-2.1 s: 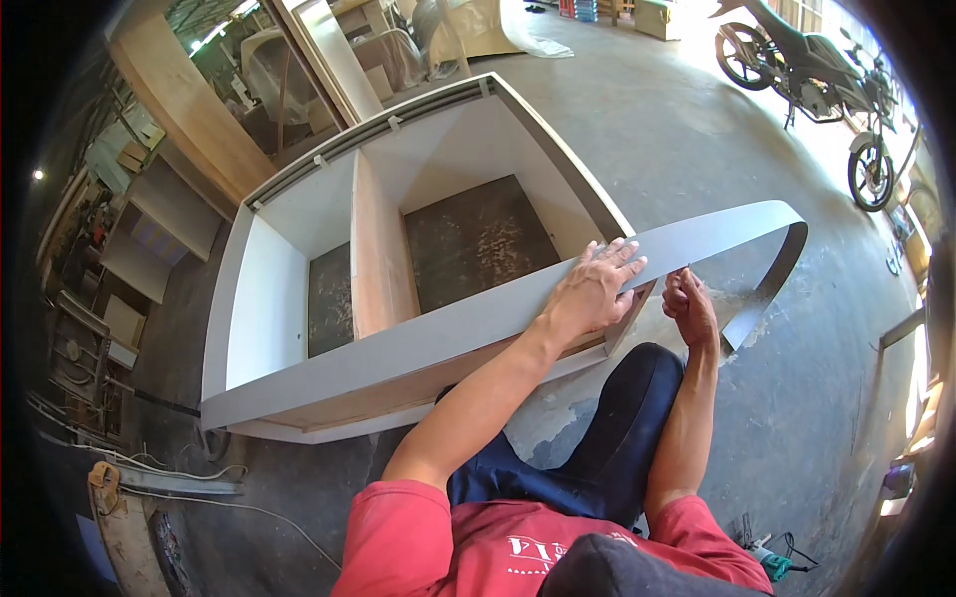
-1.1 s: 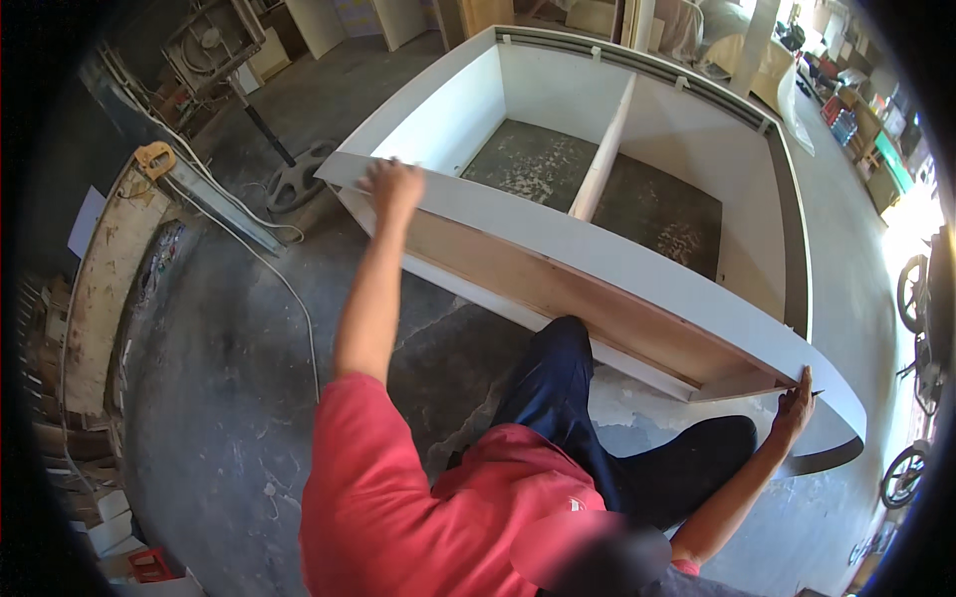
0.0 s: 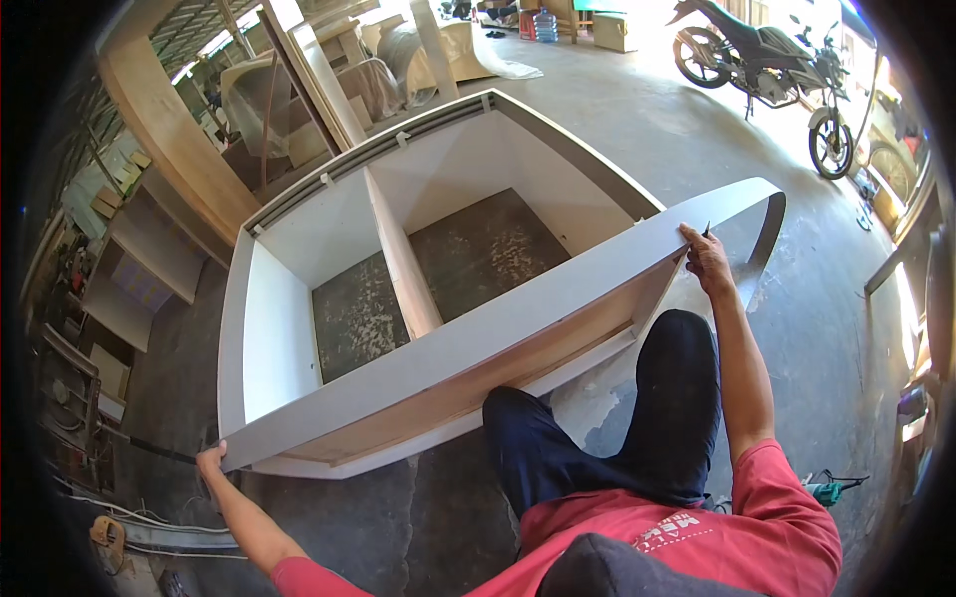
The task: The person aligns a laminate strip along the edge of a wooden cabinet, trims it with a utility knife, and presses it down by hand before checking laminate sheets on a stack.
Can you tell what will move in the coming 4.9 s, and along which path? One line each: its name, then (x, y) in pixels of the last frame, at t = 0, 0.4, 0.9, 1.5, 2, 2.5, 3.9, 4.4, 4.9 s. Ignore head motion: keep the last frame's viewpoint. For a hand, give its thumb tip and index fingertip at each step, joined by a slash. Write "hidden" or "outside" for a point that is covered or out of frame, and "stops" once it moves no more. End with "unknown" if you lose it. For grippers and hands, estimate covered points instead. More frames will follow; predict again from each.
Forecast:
long grey laminate strip with speckled back: (530, 306) (527, 302) (568, 278) (599, 260) (565, 221) (560, 187) (518, 245) (511, 254) (497, 269)
small pencil-like hand tool: (705, 233) (704, 235) (700, 233) (715, 230) (710, 222) (707, 246) (624, 281) (614, 297) (596, 323)
left hand: (223, 440)/(216, 457) (222, 443)/(212, 456) (400, 385)/(378, 345) (461, 365)/(457, 334) (394, 306)/(395, 305) (370, 272)/(372, 288) (383, 332)/(374, 338) (387, 329)/(375, 340) (391, 326)/(381, 337)
right hand: (684, 224)/(690, 237) (682, 224)/(682, 235) (679, 223)/(680, 235) (705, 215)/(700, 220) (706, 208)/(698, 209) (702, 231)/(685, 235) (628, 277)/(626, 252) (623, 294)/(617, 265) (600, 314)/(592, 288)

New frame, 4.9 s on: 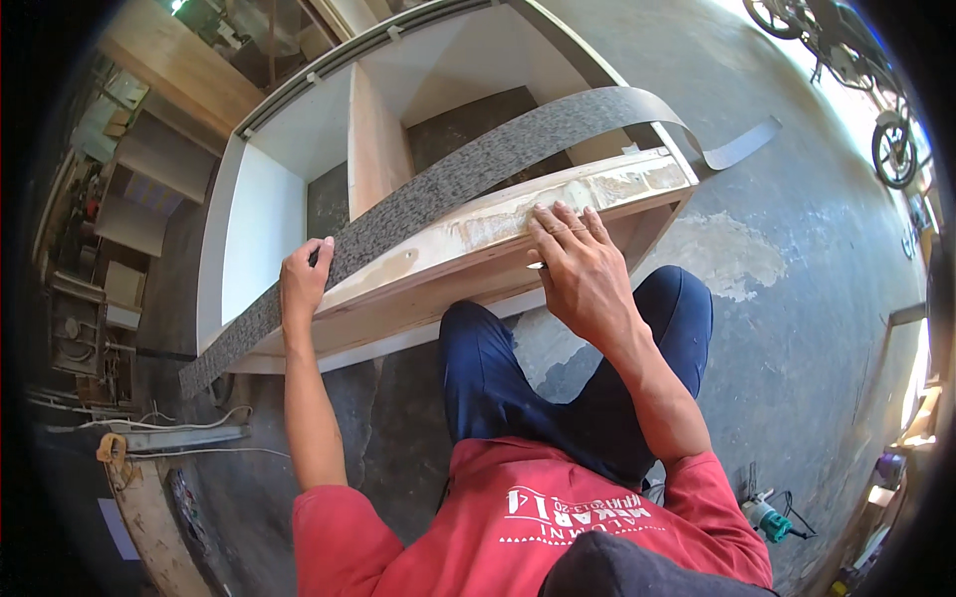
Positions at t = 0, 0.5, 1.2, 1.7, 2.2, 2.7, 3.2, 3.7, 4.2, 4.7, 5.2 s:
long grey laminate strip with speckled back: (456, 179) (458, 177) (462, 182) (462, 204) (469, 248) (535, 314) (396, 550) outside outside outside (192, 594)
small pencil-like hand tool: (538, 266) (553, 254) (566, 217) (549, 221) (550, 237) hidden hidden hidden hidden hidden hidden
left hand: (329, 239)/(324, 248) (331, 239)/(328, 249) (335, 238)/(333, 242) (331, 241)/(328, 247) (338, 246)/(333, 254) (79, 311)/(119, 332) unknown
right hand: (544, 256)/(541, 221) (560, 248)/(545, 218) (538, 204)/(543, 205) (527, 201)/(547, 217) (536, 216)/(555, 229) (681, 328)/(677, 357) (631, 184)/(589, 261) unknown

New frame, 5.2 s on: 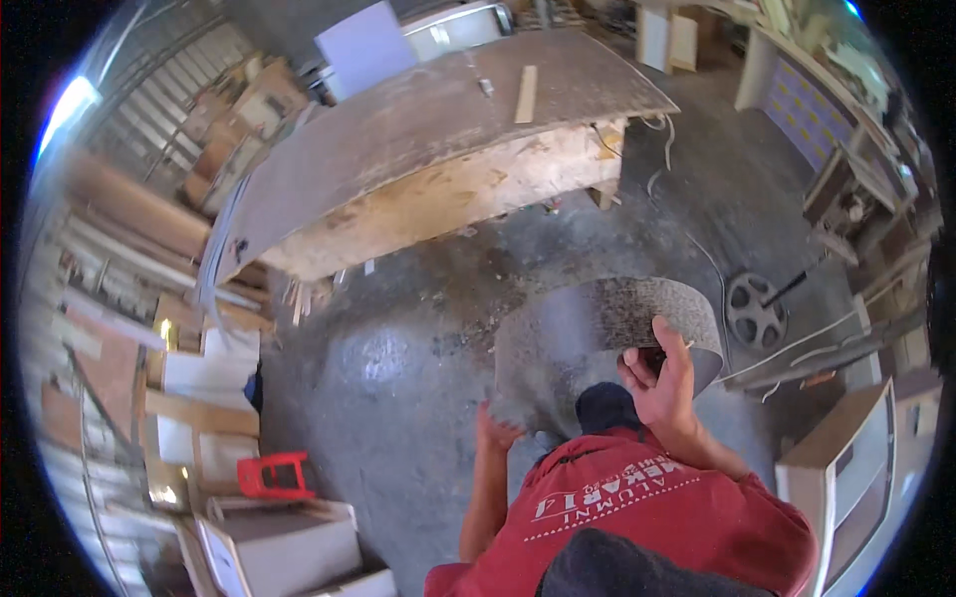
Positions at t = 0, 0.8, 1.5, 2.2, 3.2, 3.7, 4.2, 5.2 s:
long grey laminate strip with speckled back: (545, 336) (506, 164) (540, 89) (509, 129) (493, 116) (584, 79) stops
small pencil-like hand tool: hidden (587, 124) (565, 44) hidden (394, 51) hidden hidden hidden
left hand: (486, 401)/(499, 404) (335, 253)/(341, 257) (357, 179)/(357, 183) (360, 199)/(359, 208) (391, 57)/(391, 52) unknown
right hand: (664, 318)/(648, 330) (568, 112)/(567, 122) (552, 39)/(556, 40) (549, 120)/(551, 130) (496, 85)/(500, 86) (592, 224)/(599, 227) (584, 277)/(590, 280) (724, 185)/(720, 197)

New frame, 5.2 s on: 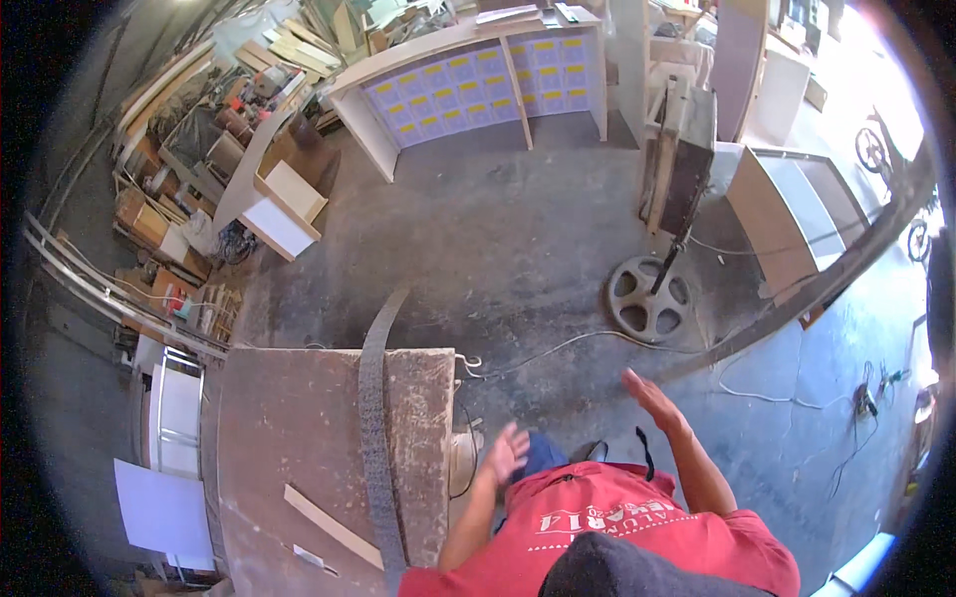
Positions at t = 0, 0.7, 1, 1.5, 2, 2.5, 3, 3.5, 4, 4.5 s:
left hand: (505, 427)/(515, 424) (465, 173)/(479, 172) (450, 181)/(459, 181) (419, 241)/(420, 247) (431, 266)/(434, 270) (351, 281)/(355, 284) (330, 294)/(334, 298) (245, 343)/(249, 348) (237, 417)/(242, 422) (238, 440)/(241, 438)
right hand: (627, 378)/(620, 375) (623, 360)/(627, 365) (576, 362)/(579, 367) (543, 187)/(545, 193) (492, 195)/(494, 195) (406, 196)/(411, 198) (318, 235)/(322, 234) (255, 295)/(257, 297) (255, 342)/(259, 341) (225, 387)/(229, 384)

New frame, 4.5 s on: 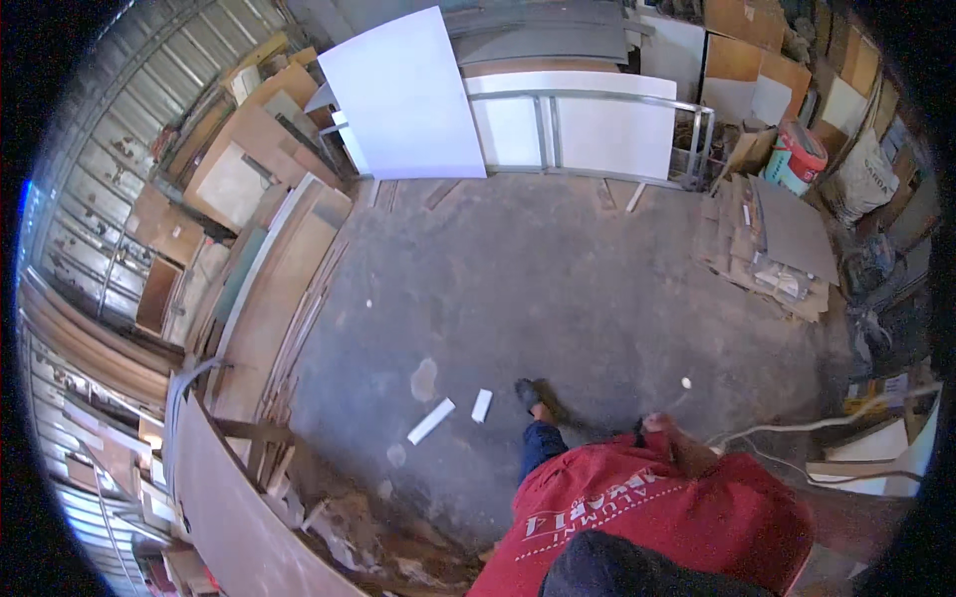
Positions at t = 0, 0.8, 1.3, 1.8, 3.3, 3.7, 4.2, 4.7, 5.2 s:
left hand: (513, 503)/(517, 508) (455, 300)/(457, 300) (471, 215)/(473, 218) (532, 48)/(524, 43) (549, 40)/(534, 39) stops
right hand: (638, 424)/(643, 425) (597, 298)/(601, 302) (597, 175)/(597, 177) (621, 165)/(624, 169) (582, 36)/(587, 34) (571, 38)/(571, 24) (589, 10)/(594, 9) (605, 11)/(613, 14) (609, 22)/(617, 28)

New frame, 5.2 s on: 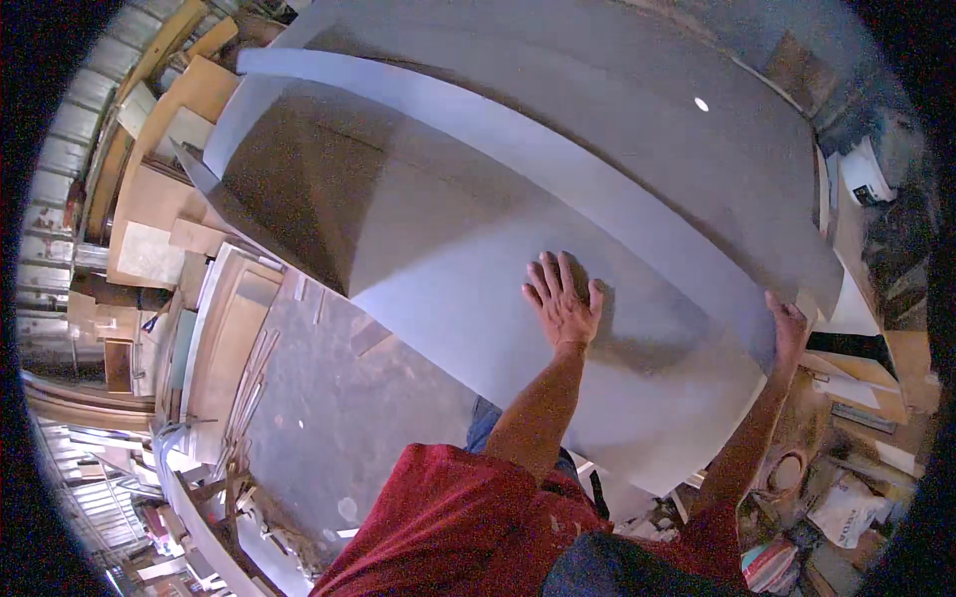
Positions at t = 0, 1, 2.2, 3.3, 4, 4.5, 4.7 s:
long plain grey laminate strip: (553, 157) (563, 107) (563, 107) (563, 107) (563, 107) hidden hidden
wide grey laminate sheet: (508, 187) (508, 187) (518, 208) (593, 151) (593, 151) hidden hidden
right hand: (770, 295)/(770, 305) (648, 303)/(659, 274) (698, 366)/(687, 344) (618, 516)/(619, 515) (396, 489)/(395, 483) (401, 515)/(398, 512) (372, 507)/(371, 503)

